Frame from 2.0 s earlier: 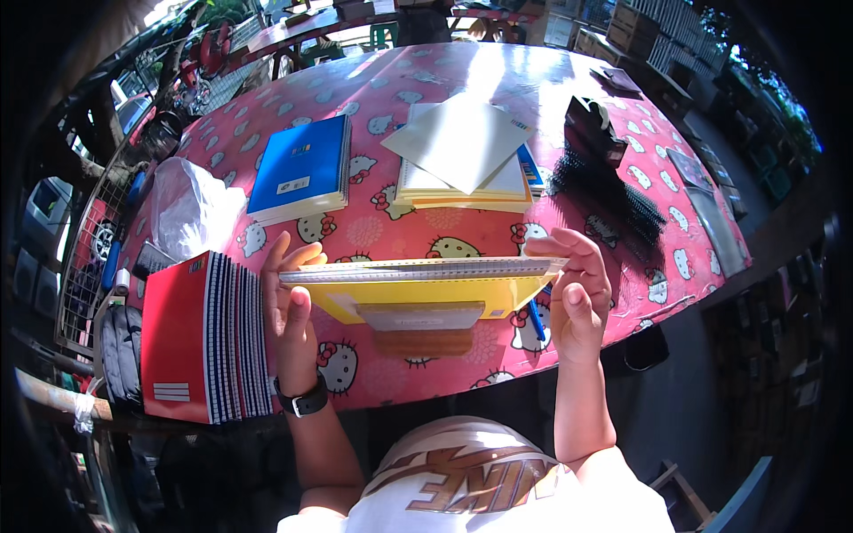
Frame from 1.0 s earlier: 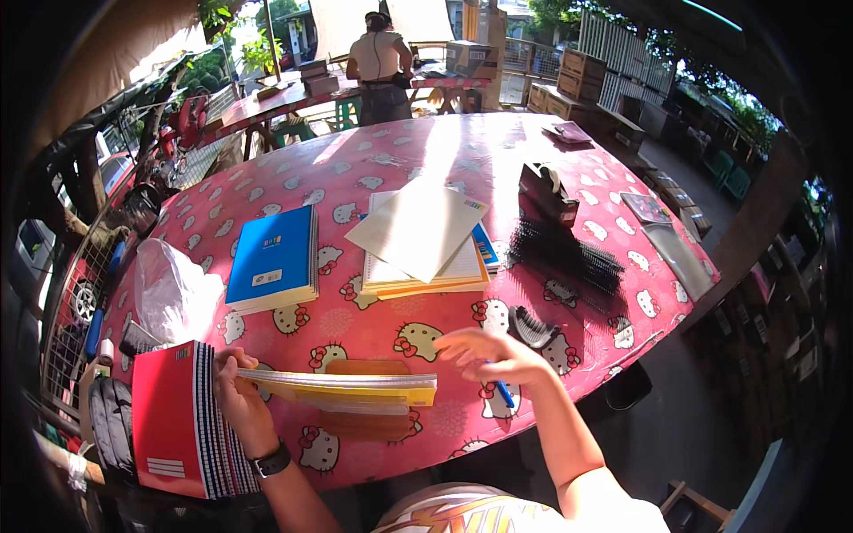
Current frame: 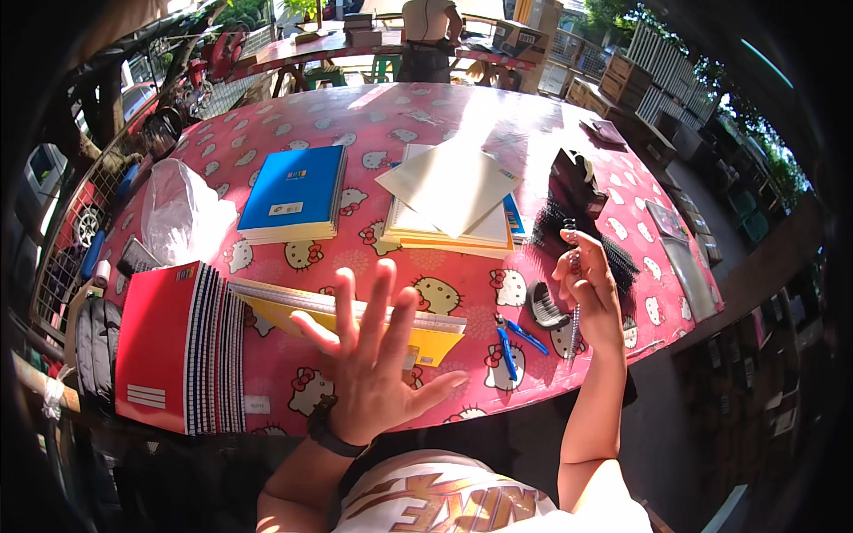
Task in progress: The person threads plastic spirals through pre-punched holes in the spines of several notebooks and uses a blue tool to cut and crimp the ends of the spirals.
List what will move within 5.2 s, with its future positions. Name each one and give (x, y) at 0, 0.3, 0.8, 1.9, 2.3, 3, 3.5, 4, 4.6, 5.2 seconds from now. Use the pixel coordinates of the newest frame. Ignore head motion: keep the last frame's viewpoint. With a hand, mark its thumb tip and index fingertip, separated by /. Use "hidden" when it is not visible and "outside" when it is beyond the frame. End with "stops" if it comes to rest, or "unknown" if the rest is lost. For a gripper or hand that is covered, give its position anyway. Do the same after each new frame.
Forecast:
black spiral coil: (576, 304) (507, 321) (499, 332) (502, 329) (498, 332) hidden hidden hidden hidden (562, 329)
left hand: (463, 371)/(408, 282) (465, 335)/(445, 303) (439, 343)/(448, 333) (445, 328)/(446, 318) (451, 340)/(451, 315) (448, 334)/(434, 318) (450, 340)/(433, 322) (446, 339)/(431, 329) (438, 336)/(420, 320) (440, 345)/(423, 327)
right hand: (571, 278)/(564, 236) (501, 325)/(490, 297) (480, 340)/(472, 323) (478, 341)/(476, 314) (479, 341)/(491, 323) (465, 330)/(463, 314) (460, 337)/(464, 316) (458, 341)/(456, 322) (460, 345)/(459, 319) (442, 346)/(449, 331)

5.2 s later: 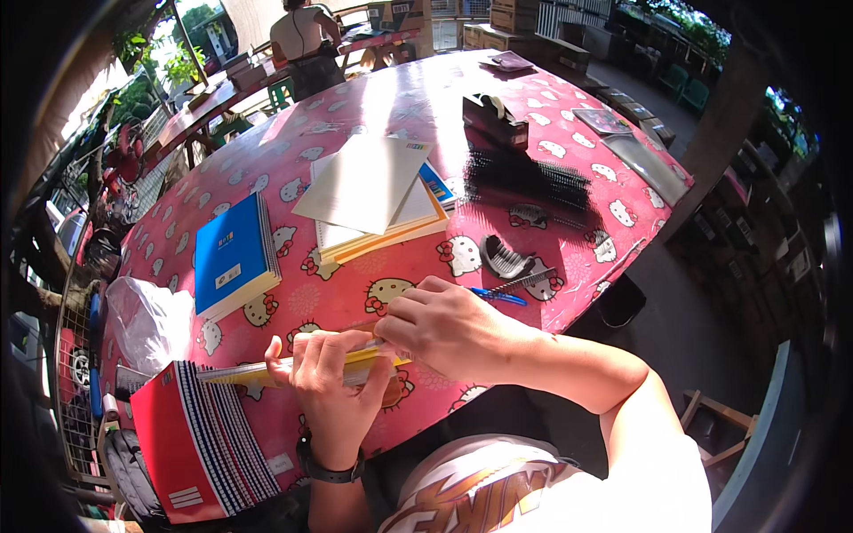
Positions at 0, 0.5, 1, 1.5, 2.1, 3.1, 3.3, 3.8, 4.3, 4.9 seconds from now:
yellow notebook: (309, 369) (296, 365) (290, 365) (306, 367) (315, 359) (318, 372) (304, 372) (285, 375) (308, 366) (321, 354)
black spiral coil: (513, 282) (462, 315) (469, 307) (473, 323) (448, 310) (399, 341) (394, 346) (367, 345) (356, 346) (356, 321)
black and grey sock-covered tool: (508, 259) (508, 259) (471, 272) (230, 400) (196, 391) (178, 402) (143, 429) (186, 414) (201, 406) (190, 387)
left hand: (396, 350)/(370, 341) (402, 341)/(386, 340) (396, 341)/(380, 331) (379, 353)/(344, 346) (365, 340)/(326, 337) (347, 359)/(300, 362) (344, 361)/(273, 333) (272, 358)/(188, 347) (267, 364)/(232, 356) (255, 356)/(217, 339)
right hand: (397, 351)/(398, 333) (514, 251)/(524, 231) (482, 284)/(486, 246) (460, 287)/(405, 319) (402, 287)/(373, 297) (377, 268)/(337, 302) (345, 308)/(325, 317) (321, 314)/(308, 317) (319, 307)/(306, 314) (282, 302)/(290, 299)

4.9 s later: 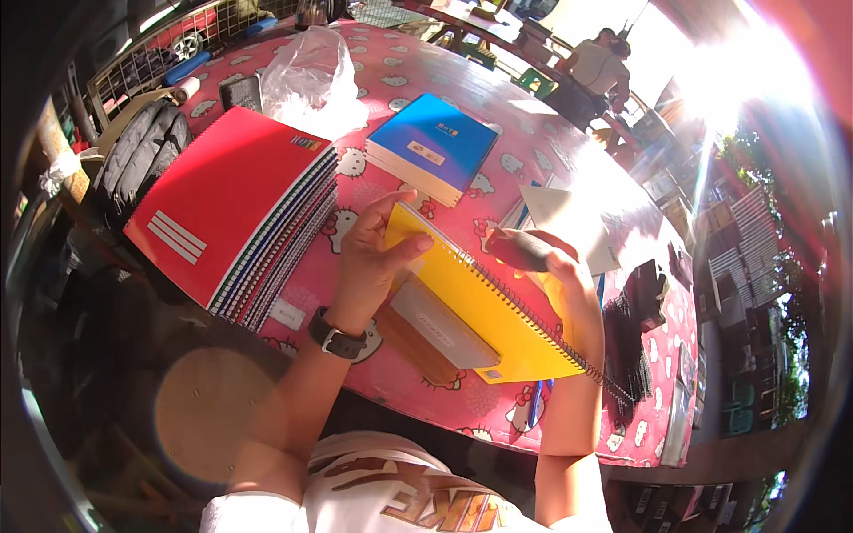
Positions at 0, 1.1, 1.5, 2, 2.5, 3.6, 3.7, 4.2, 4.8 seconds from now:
yellow notebook: (480, 309) (474, 309) (477, 313) (483, 310) (521, 301) (523, 302) (523, 303) (545, 293) (243, 158)
black spiral coil: (544, 328) (507, 297) (508, 303) (510, 294) (529, 276) (535, 279) (533, 277) (565, 265) (539, 106)
wooden notebook stand: (433, 336) (433, 336) (433, 336) (439, 343) (471, 334) (482, 326) (484, 325) (470, 336) (471, 320)
black and grey sock-covered tool: (520, 249) (473, 235) (478, 229) (582, 376) (581, 363) stops
blue-handled cutting pliers: (536, 400) (536, 400) (536, 400) (536, 400) (542, 393) (478, 376) (466, 369) (536, 398) (538, 398)
left hand: (430, 244)/(410, 189) (429, 236)/(422, 194) (426, 237)/(421, 196) (430, 303)/(419, 273) (446, 295)/(433, 274) (434, 302)/(434, 287) (435, 301)/(434, 275) (485, 267)/(493, 250) unknown
right hand: (535, 261)/(500, 249) (523, 237)/(476, 219) (533, 221)/(480, 208) (567, 360)/(587, 355) (521, 396)/(553, 379) (469, 371)/(442, 335) (466, 376)/(441, 334) (529, 379)/(549, 363) (477, 54)/(487, 4)

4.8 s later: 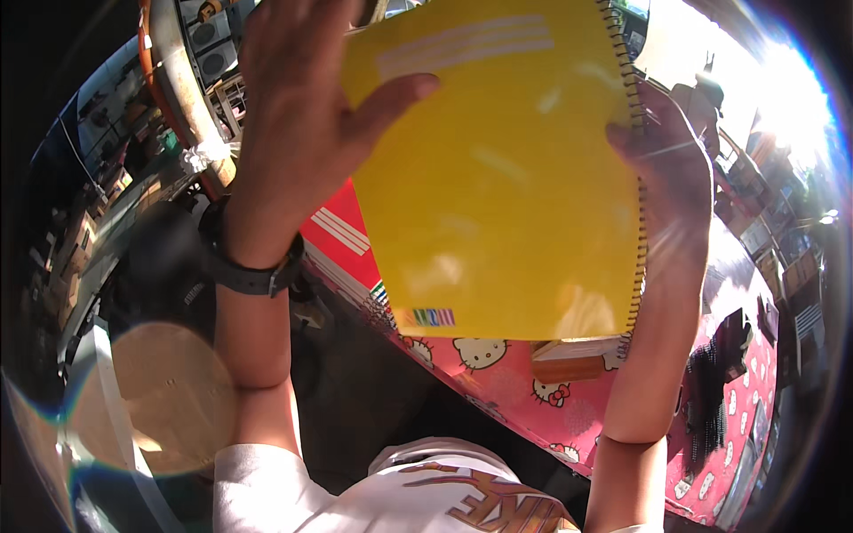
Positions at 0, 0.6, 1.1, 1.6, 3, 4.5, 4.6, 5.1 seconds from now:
yellow notebook: (500, 173) (390, 212) (380, 211) (404, 203) stops
black spiral coil: (640, 167) (434, 250) (416, 248) (474, 236) stops
cream-white notebook: (668, 275) (668, 275) (668, 275) (668, 275) (618, 293) (592, 288) (591, 289) (575, 318)
left hand: (416, 81)/(386, 5) (283, 195)/(297, 188) (284, 208)/(294, 193) (304, 282)/(302, 265) (601, 337)/(611, 316) (563, 250)/(562, 201) (561, 247)/(557, 198) (539, 305)/(524, 243)
right hand: (604, 129)/(605, 87) (496, 176)/(487, 181) (470, 176)/(484, 163) (627, 299)/(631, 285) (623, 315)/(632, 288) (628, 363)/(631, 352) (621, 366)/(623, 355) (614, 380)/(642, 347)

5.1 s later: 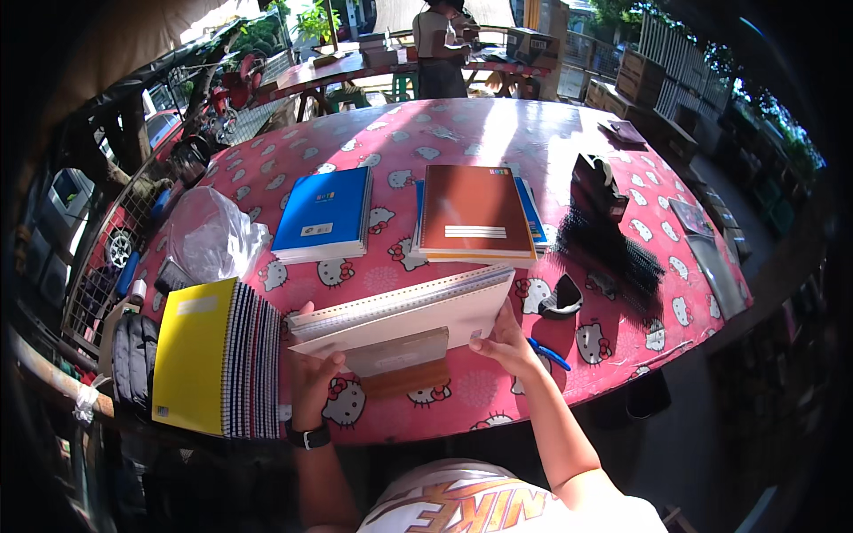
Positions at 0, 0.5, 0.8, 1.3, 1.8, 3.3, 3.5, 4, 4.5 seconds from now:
cream-white notebook: (404, 314) (407, 329) (407, 323) (397, 325) (399, 328) (404, 349) (402, 345) (408, 351) (411, 351)
left hand: (330, 352)/(296, 305) (300, 331)/(303, 323) (298, 340)/(300, 322) (345, 354)/(324, 334) (341, 357)/(329, 339) (287, 310)/(299, 295) stops
right hand: (473, 341)/(486, 284) (491, 278)/(487, 282) (492, 295)/(483, 283) (455, 345)/(455, 329) (458, 349)/(456, 334) (446, 376)/(441, 361) (449, 384)/(444, 356) (506, 368)/(497, 346) (494, 380)/(487, 346)

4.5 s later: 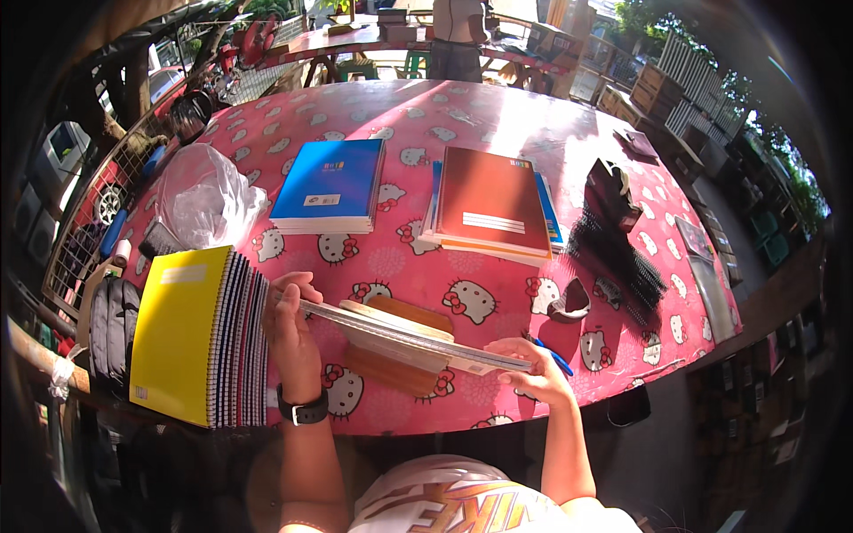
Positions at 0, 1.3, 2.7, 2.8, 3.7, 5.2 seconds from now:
cream-white notebook: (411, 340) (388, 318) (392, 319) (394, 314) (393, 322) (395, 309)
black spiral coil: hidden hidden (556, 342) (559, 350) (583, 354) (547, 326)
left hand: (287, 291)/(306, 276) (517, 352)/(509, 331) (512, 351)/(512, 319) (512, 348)/(516, 316) (475, 362)/(490, 360) (505, 321)/(502, 318)
right hand: (501, 380)/(494, 343) (595, 282)/(601, 275) (545, 353)/(544, 331) (541, 357)/(541, 334) (535, 372)/(524, 362) (531, 331)/(531, 316)

